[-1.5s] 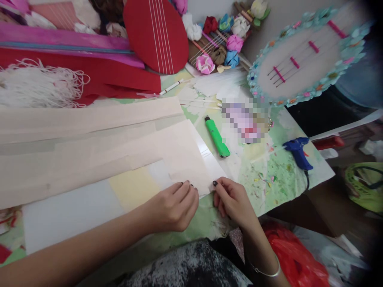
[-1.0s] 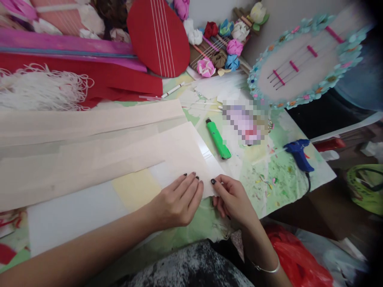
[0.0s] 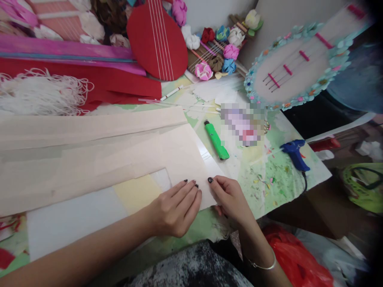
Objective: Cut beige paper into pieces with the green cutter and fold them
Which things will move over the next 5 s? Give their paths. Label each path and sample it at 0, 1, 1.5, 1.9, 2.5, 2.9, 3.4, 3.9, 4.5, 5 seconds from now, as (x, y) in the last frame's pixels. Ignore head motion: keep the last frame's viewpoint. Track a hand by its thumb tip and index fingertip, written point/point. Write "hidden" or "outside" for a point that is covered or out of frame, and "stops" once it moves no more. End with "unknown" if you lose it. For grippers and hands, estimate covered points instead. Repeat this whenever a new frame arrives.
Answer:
left hand: (196, 206)/(202, 194) (194, 204)/(201, 193) (191, 196)/(195, 188) (193, 204)/(199, 195) (192, 208)/(199, 196) (192, 206)/(198, 195) (192, 194)/(198, 185) (190, 187)/(195, 182) (189, 189)/(195, 185) (190, 193)/(196, 186)
right hand: (208, 179)/(212, 194) (206, 177)/(213, 192) (206, 178)/(211, 193) (205, 172)/(210, 188) (208, 166)/(213, 185) (205, 168)/(210, 183) stops

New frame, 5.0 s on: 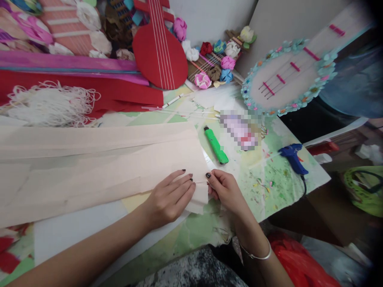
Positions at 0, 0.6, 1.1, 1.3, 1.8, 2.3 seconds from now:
large beige paper sheet: (108, 170) (108, 171) (108, 171) (109, 171) (95, 176) (91, 169)
white board with yellow patch: (136, 201) (136, 201) (136, 201) (136, 201) (147, 217) (146, 220)
left hand: (191, 196)/(197, 189) (191, 199)/(198, 191) (190, 200)/(198, 193) (190, 201)/(198, 192) (186, 169)/(184, 174) (185, 158)/(178, 159)
right hand: (206, 173)/(210, 189) (208, 170)/(210, 188) (206, 172)/(211, 187) (204, 174)/(211, 188) (208, 177)/(209, 178) (215, 185)/(214, 179)

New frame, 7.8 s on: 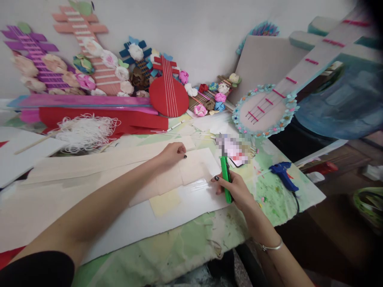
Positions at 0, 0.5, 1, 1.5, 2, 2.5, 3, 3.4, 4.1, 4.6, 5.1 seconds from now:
green utility cutter: (226, 178) (224, 181) (225, 183) (221, 178) (219, 183) (233, 176) (228, 171) (236, 169) (204, 199) (202, 202) (202, 203)
large beige paper sheet: (105, 179) (106, 178) (110, 174) (109, 174) (110, 174) (111, 176) (109, 179) (112, 180) (109, 189) (113, 187) (113, 185)
left hand: (185, 155)/(185, 155) (187, 156)/(184, 157) (187, 157)/(184, 155) (183, 157)/(184, 155) (182, 156)/(182, 155) (182, 157)/(182, 154) (183, 158)/(185, 155) (192, 194)/(198, 181) (185, 185)/(189, 183) (188, 187)/(191, 187) (188, 190)/(196, 184)
right hand: (214, 178)/(217, 179) (211, 181)/(213, 180) (213, 182)/(215, 182) (221, 190)/(218, 183) (221, 195)/(218, 190) (235, 183)/(233, 177) (236, 176)/(232, 172) (231, 176)/(229, 174) (218, 196)/(200, 183) (216, 197)/(196, 183) (214, 197)/(195, 184)

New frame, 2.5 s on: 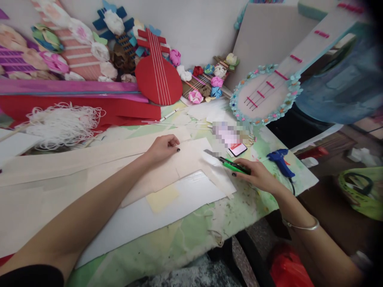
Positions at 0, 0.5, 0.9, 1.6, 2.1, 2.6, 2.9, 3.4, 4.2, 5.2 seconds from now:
green utility cutter: (232, 166) (227, 161) (236, 159) (203, 190) (201, 194) (202, 195) (201, 194) (205, 190) (185, 207) (181, 204)
large beige paper sheet: (99, 174) (97, 177) (99, 179) (97, 188) (101, 186) (101, 184) (102, 182) (99, 182) (90, 190) (92, 188)
left hand: (178, 149)/(178, 146) (179, 150)/(182, 147) (190, 187)/(196, 174) (183, 178)/(186, 176) (186, 180)/(189, 180) (187, 183)/(195, 176) (186, 184)/(194, 178) (178, 185)/(184, 183) (160, 192)/(169, 184) (139, 201)/(149, 196)
right hand: (234, 173)/(232, 167) (235, 166)/(230, 162) (230, 166)/(228, 164) (217, 187)/(199, 175) (215, 188)/(195, 176) (213, 189)/(193, 177) (214, 187)/(195, 176) (219, 184)/(199, 174) (201, 198)/(178, 184) (202, 200)/(175, 185)

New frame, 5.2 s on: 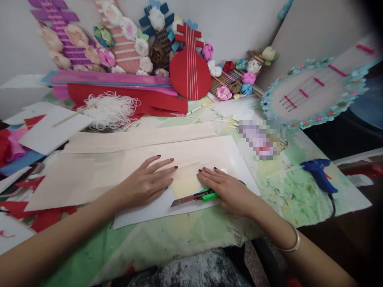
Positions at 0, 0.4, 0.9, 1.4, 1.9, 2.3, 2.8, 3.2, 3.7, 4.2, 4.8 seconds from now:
green utility cutter: (202, 196) (202, 196) (251, 162) (246, 162) (245, 160) (242, 161) (241, 160) (240, 160) (240, 161) stops
large beige paper sheet: (130, 166) (133, 163) (134, 162) (134, 160) (138, 157) (135, 160) (135, 158) (136, 156) (136, 156) (136, 157) (136, 159)
left hand: (166, 185)/(175, 182) (149, 189)/(159, 187) (170, 168)/(179, 166) (211, 159)/(216, 162) (209, 157)/(215, 158) (203, 147)/(205, 138) (213, 149)/(212, 145) (210, 143)/(211, 144) (202, 138)/(206, 134) (201, 143)/(205, 144) (218, 155)/(227, 151)
right hand: (224, 196)/(198, 176) (224, 195)/(197, 177) (254, 167)/(247, 157) (254, 166)/(252, 164) (254, 164)/(251, 160) (246, 164)/(243, 161) (243, 164)/(243, 160) (242, 164)/(242, 160) (244, 165)/(242, 161) (241, 165)/(240, 161) (242, 167)/(240, 163)

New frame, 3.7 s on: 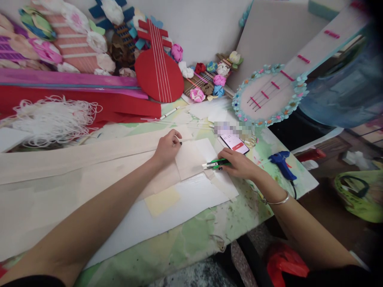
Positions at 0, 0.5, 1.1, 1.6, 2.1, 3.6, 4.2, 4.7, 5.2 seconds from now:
left hand: (178, 144)/(181, 140) (177, 149)/(182, 150) (195, 160)/(204, 154) (195, 161)/(204, 158) (195, 161)/(204, 159) (193, 157)/(199, 158) (193, 155)/(192, 144) (186, 149)/(184, 147) (184, 148)/(189, 145)
right hand: (221, 166)/(219, 163) (218, 167)/(217, 163) (219, 169)/(218, 165) (218, 169)/(217, 166) (217, 165)/(214, 162) (215, 161)/(210, 156) stops

